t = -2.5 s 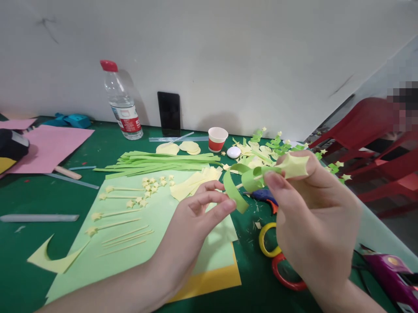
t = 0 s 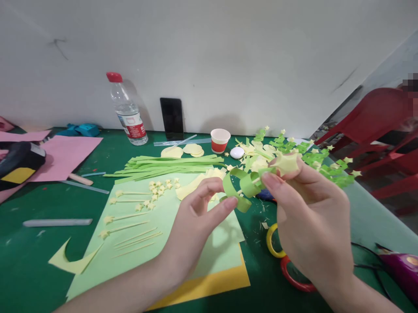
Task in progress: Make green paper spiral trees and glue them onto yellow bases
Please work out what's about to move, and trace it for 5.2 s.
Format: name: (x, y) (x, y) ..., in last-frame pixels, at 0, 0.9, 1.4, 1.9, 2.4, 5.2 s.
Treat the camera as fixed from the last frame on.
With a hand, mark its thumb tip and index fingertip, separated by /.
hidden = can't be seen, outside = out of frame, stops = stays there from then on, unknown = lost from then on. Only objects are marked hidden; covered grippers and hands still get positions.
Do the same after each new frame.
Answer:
green paper spiral tree with yellow star on a stick: (251, 183) (249, 186) (249, 186) (250, 172) (254, 179) hidden
left hand: (238, 195)/(229, 201) (235, 196)/(223, 207) (235, 197)/(225, 209) (221, 185)/(222, 182) (231, 187)/(221, 179) unknown
right hand: (260, 177)/(273, 194) (256, 179)/(271, 199) (254, 177)/(267, 195) (265, 151)/(275, 165) (265, 157)/(275, 169) unknown

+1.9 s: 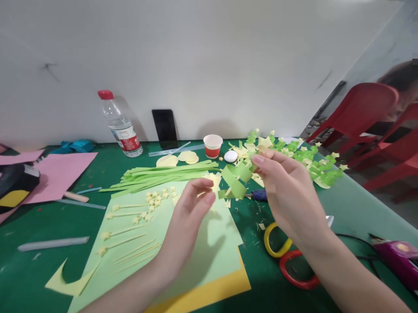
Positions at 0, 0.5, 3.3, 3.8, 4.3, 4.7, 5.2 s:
green paper spiral tree with yellow star on a stick: (236, 178) (241, 185) (332, 245) (331, 226) (288, 232) (259, 253) (260, 247)
left hand: (212, 192)/(213, 189) (221, 193)/(212, 186) unknown
right hand: (249, 157)/(259, 170) (246, 165)/(258, 174) (325, 202)/(337, 219) (326, 184)/(341, 202) (286, 198)/(304, 216) (267, 220)/(255, 225) (275, 222)/(266, 240)

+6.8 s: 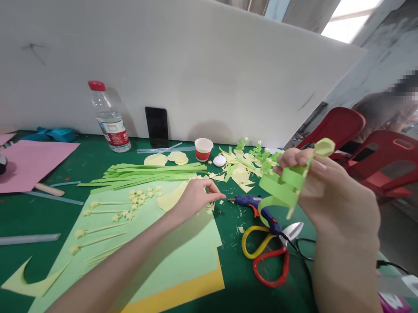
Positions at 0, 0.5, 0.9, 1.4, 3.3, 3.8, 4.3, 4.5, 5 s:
green paper spiral tree with yellow star on a stick: (289, 184) (250, 180) (277, 205) (261, 224) (251, 232) (252, 234) (251, 230) (260, 220) (260, 222)
left hand: (226, 192)/(219, 200) (211, 169)/(214, 157) (223, 192)/(226, 192) (209, 186)/(217, 219) (201, 188)/(210, 211) (202, 190)/(216, 208) (203, 188)/(214, 206) (202, 184)/(208, 210) (214, 190)/(211, 217)
right hand: (301, 158)/(297, 167) (266, 172)/(265, 175) (290, 218)/(278, 236) unknown

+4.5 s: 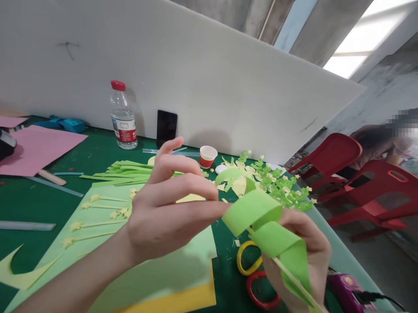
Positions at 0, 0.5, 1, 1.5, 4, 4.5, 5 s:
green paper spiral tree with yellow star on a stick: (269, 231) (269, 233) (265, 231) (268, 235) (277, 222) (277, 195) (238, 214)
left hand: (219, 190)/(219, 216) (227, 197)/(220, 223) (226, 197)/(228, 222) (225, 197)/(228, 225) (218, 202)/(240, 220) (205, 168)/(219, 189) (231, 193)/(231, 196)
right hand: (256, 236)/(269, 227) (270, 240)/(269, 218) (255, 236)/(261, 214) (261, 245)/(267, 254) unknown

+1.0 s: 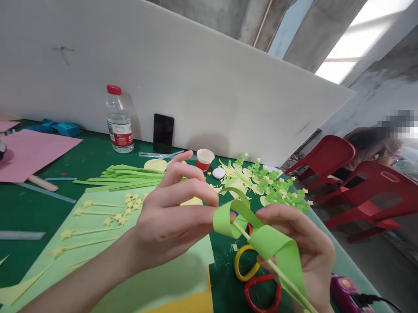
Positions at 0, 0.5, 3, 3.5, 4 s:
green paper spiral tree with yellow star on a stick: (260, 238) (263, 242) (271, 229) (272, 200) (234, 219)
left hand: (220, 204)/(224, 229) (220, 203)/(223, 232) (213, 208)/(234, 227) (200, 174)/(214, 194) (227, 197)/(228, 200)
right hand: (251, 243)/(256, 220) (256, 253)/(262, 262) unknown

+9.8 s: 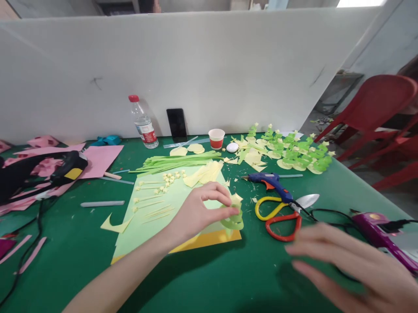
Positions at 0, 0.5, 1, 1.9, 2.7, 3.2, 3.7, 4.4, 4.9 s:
green paper spiral tree with yellow star on a stick: (233, 215) (223, 207) (230, 174) (244, 163) (246, 160) (250, 163) (229, 179) (222, 189) (223, 184)
left hand: (241, 213)/(233, 218) (239, 209)/(233, 210) (159, 170)/(160, 173) (199, 150)/(198, 146) (200, 145)/(199, 142) (221, 228)/(217, 228) (212, 185)/(213, 187) (208, 188)/(212, 189) (209, 188)/(209, 184)
right hand: (276, 245)/(269, 242) (239, 199)/(233, 205) (237, 168)/(238, 170) (249, 154)/(249, 157) (251, 151)/(253, 154) (252, 147)/(262, 154) (229, 170)/(237, 170) (223, 180)/(230, 180) (226, 174)/(231, 173)

